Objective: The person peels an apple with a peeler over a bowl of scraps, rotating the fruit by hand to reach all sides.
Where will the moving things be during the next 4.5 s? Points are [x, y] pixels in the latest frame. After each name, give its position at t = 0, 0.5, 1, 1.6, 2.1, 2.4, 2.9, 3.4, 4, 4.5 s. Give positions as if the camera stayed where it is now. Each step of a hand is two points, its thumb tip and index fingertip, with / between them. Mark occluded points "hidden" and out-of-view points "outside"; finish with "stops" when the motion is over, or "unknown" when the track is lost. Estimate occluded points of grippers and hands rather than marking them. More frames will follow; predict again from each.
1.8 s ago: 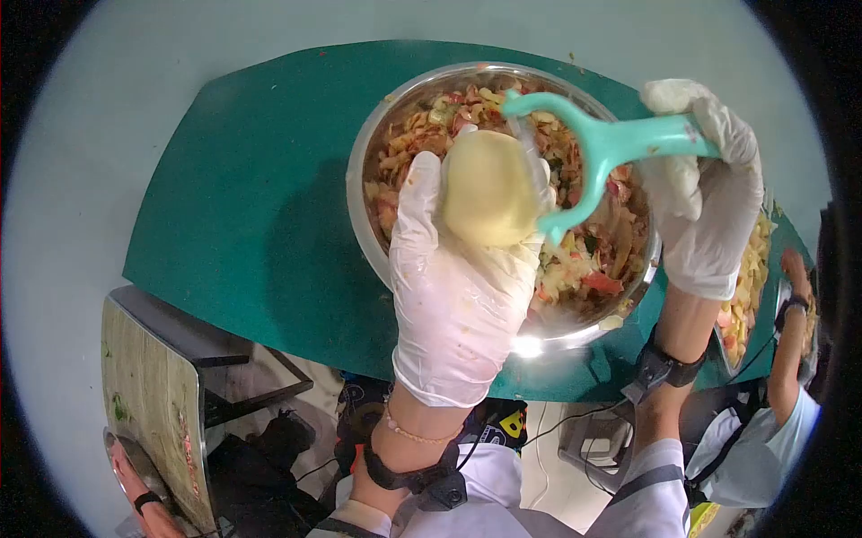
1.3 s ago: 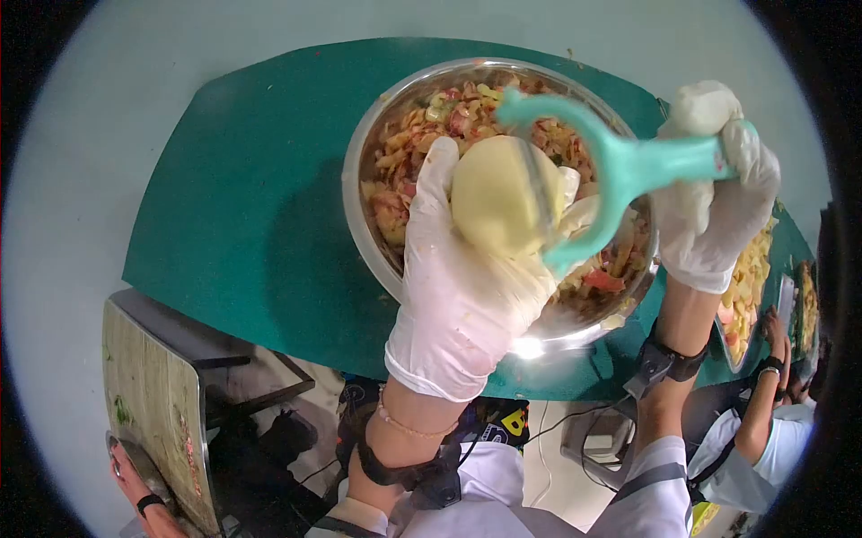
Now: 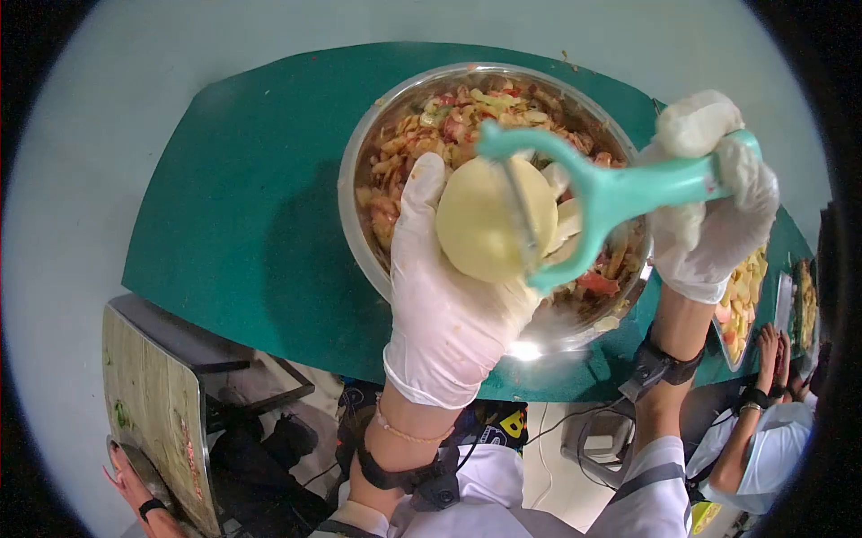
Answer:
peeled apple: [496, 219] [502, 193] [513, 185] [538, 202] [501, 218] [499, 216] [476, 195] [473, 190] [474, 190] [468, 186]
mint green Y-shaped peeler: [614, 192] [582, 159] [654, 181] [675, 180] [604, 171] [615, 156] [615, 141] [627, 157] [624, 144] [617, 140]
left hand: [431, 162]/[517, 145] [436, 177]/[482, 152] [447, 160]/[489, 138] [473, 152]/[516, 138] [434, 169]/[482, 148] [507, 220]/[472, 165] [401, 173]/[445, 151] [380, 158]/[459, 139] [367, 166]/[499, 141] [363, 167]/[495, 138]
right hand: [740, 146]/[697, 124] [709, 100]/[657, 82] [765, 213]/[689, 149] [743, 152]/[694, 125] [690, 105]/[667, 119] [692, 104]/[668, 94] [691, 84]/[668, 90] [714, 120]/[686, 125] [710, 112]/[674, 111] [710, 111]/[665, 100]

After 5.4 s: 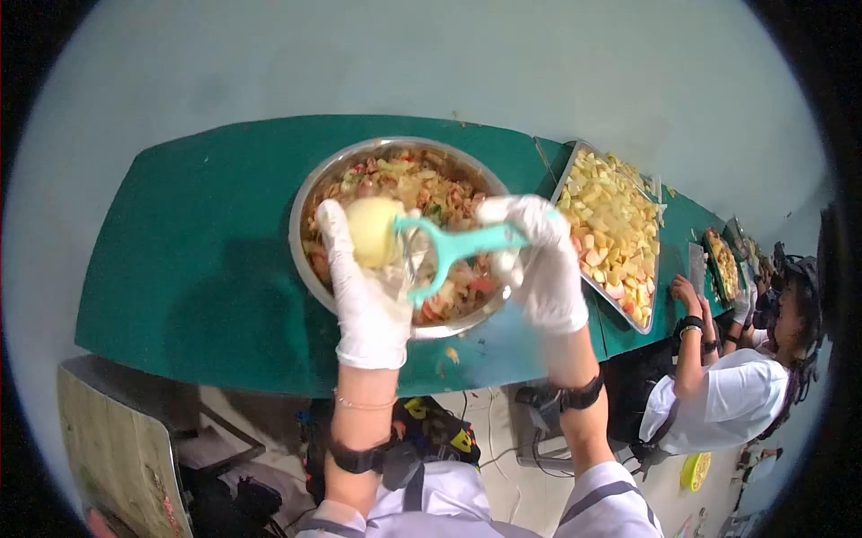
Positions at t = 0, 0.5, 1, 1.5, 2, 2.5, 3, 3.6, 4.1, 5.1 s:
peeled apple: [374, 231] [385, 226] [389, 225] [356, 235] [347, 217] [356, 221] [380, 238] [379, 225] stops
mint green Y-shaped peeler: [461, 245] [478, 227] [477, 194] [403, 221] [422, 185] [460, 196] [425, 222] [428, 203] [426, 202] [463, 182]
left hand: [325, 215]/[358, 203] [341, 211]/[360, 200] [342, 217]/[376, 197] [310, 232]/[334, 203] [304, 218]/[325, 196] [312, 222]/[337, 201] [329, 224]/[360, 206] [342, 222]/[353, 197] [341, 219]/[347, 192] [330, 213]/[365, 195]
right hand: [532, 213]/[512, 222] [545, 210]/[520, 212] [539, 171]/[520, 174] [466, 178]/[455, 191] [470, 145]/[469, 165] [497, 148]/[486, 159] [479, 173]/[472, 187] [486, 157]/[475, 168] [482, 155]/[471, 167] [521, 143]/[502, 151]

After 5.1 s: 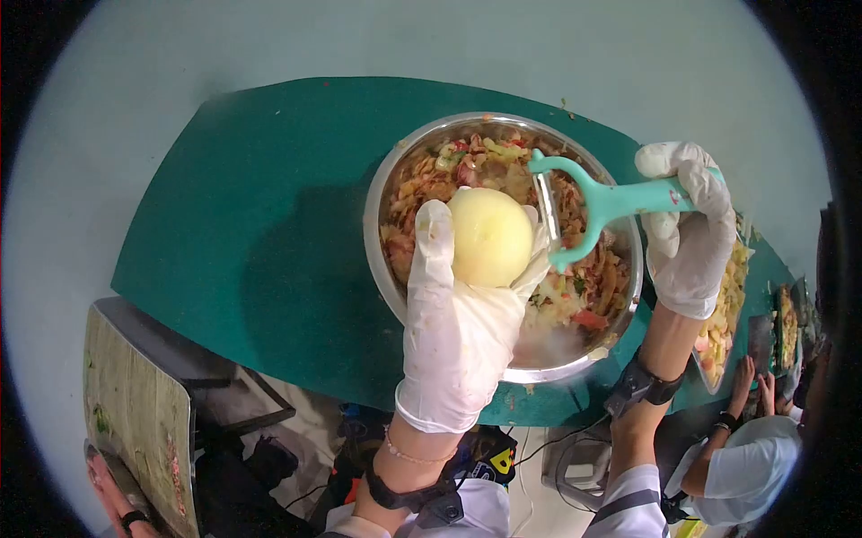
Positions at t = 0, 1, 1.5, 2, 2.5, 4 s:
peeled apple: [488, 238] [490, 271] [479, 246] [465, 259] [477, 264] [480, 238]
mint green Y-shaped peeler: [614, 202] [584, 262] [571, 262] [547, 275] [597, 219] [582, 211]
left hand: [430, 211]/[480, 188] [414, 224]/[478, 212] [397, 220]/[480, 204] [382, 226]/[479, 202] [418, 234]/[468, 194] [433, 214]/[458, 192]
right hand: [698, 173]/[671, 175] [686, 208]/[653, 211] [681, 216]/[649, 209] [677, 230]/[640, 225] [704, 180]/[669, 162] [642, 190]/[636, 163]

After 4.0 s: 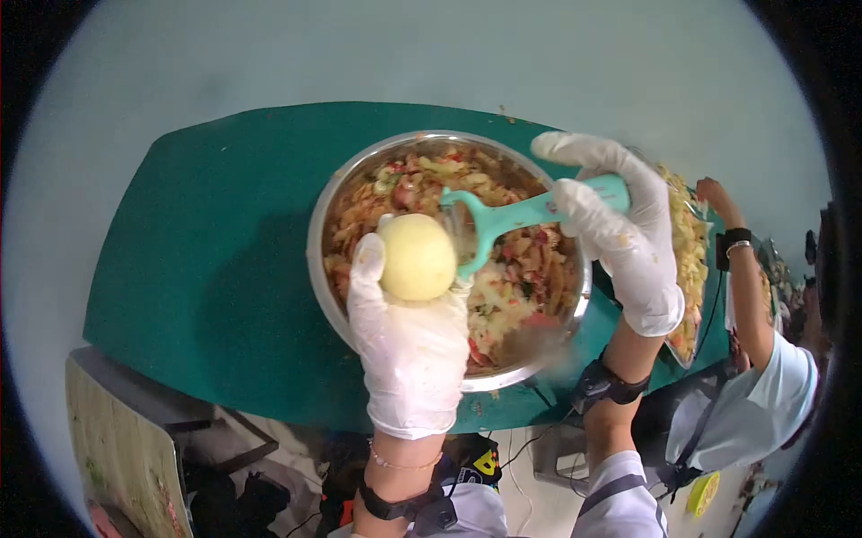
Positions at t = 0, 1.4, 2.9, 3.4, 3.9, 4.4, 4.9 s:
peeled apple: [415, 257] [443, 255] [437, 242] [437, 260] [430, 265] [426, 261] [425, 255]
mint green Y-shaped peeler: [506, 218] [537, 223] [540, 245] [533, 281] [543, 318] [534, 321] [505, 288]
left hand: [366, 240]/[391, 215] [395, 238]/[443, 211] [410, 237]/[405, 199] [405, 239]/[406, 201] [345, 243]/[396, 212] [344, 244]/[402, 207] [335, 242]/[397, 204]
right hand: [562, 189]/[558, 164] [611, 207]/[596, 207] [579, 293]/[569, 239] [563, 343]/[566, 285] [569, 387]/[573, 330] [565, 381]/[572, 331] [552, 338]/[543, 290]

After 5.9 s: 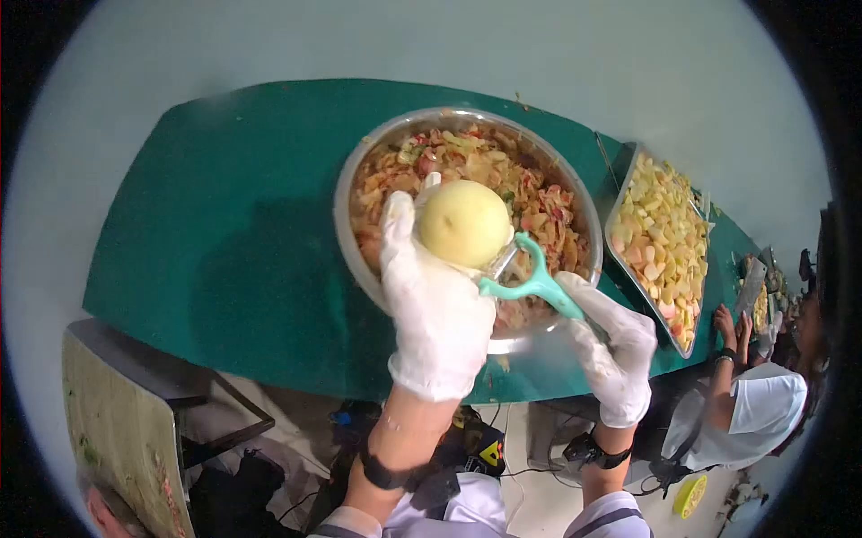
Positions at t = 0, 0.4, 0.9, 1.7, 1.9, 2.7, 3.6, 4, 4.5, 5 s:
peeled apple: [463, 225] [470, 217] [474, 232] [475, 221] [473, 221] [445, 216] [465, 201] [476, 221] [454, 237] [456, 234]
mint green Y-shaped peeler: [543, 285] [562, 224] [569, 277] [545, 251] [546, 279] [518, 216] [583, 225] [549, 269] [536, 283] [522, 258]
left hand: [393, 201]/[447, 180] [407, 198]/[446, 179] [418, 200]/[449, 178] [425, 191]/[452, 170] [452, 205]/[455, 175] [385, 178]/[425, 161] [416, 189]/[452, 161] [427, 198]/[454, 167] [400, 207]/[420, 186] [399, 207]/[435, 184]
right hand: [572, 326]/[573, 283] [598, 266]/[594, 222] [605, 333]/[608, 273] [578, 316]/[582, 249] [579, 334]/[580, 268] [560, 274]/[564, 212] [596, 273]/[613, 232] [557, 316]/[576, 272] [550, 327]/[564, 280] [553, 312]/[561, 269]

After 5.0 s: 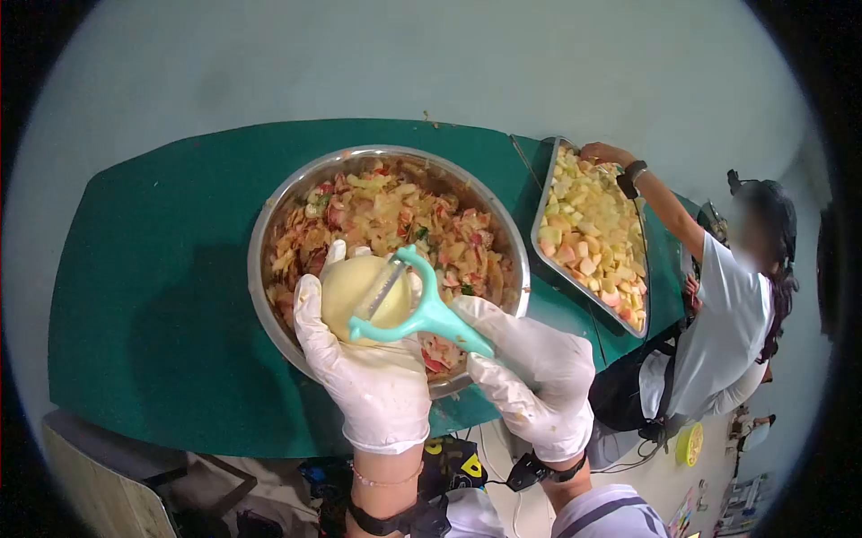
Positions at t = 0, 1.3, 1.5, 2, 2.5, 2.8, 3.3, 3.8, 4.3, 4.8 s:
peeled apple: [365, 300] [358, 263] [341, 259] [362, 275] [362, 293] [331, 278] [347, 274] [355, 283] [366, 281] [370, 280]
mint green Y-shaped peeler: [434, 316] [473, 227] [466, 221] [460, 135] [469, 184] [427, 155] [433, 225] [454, 227] [467, 208] [475, 207]
left hand: [302, 289]/[337, 249] [299, 260]/[339, 225] [286, 260]/[320, 224] [302, 258]/[332, 227] [307, 271]/[321, 235] [298, 273]/[322, 242] [307, 259]/[316, 234] [286, 271]/[322, 235] [305, 270]/[331, 233] [308, 265]/[340, 223]
right hand: [474, 365]/[478, 317] [528, 283]/[518, 223] [535, 256]/[540, 216] [571, 195]/[536, 126] [553, 159]/[545, 120] [516, 170]/[500, 137] [505, 173]/[494, 147] [509, 167]/[493, 143] [515, 163]/[510, 139] [542, 158]/[527, 130]

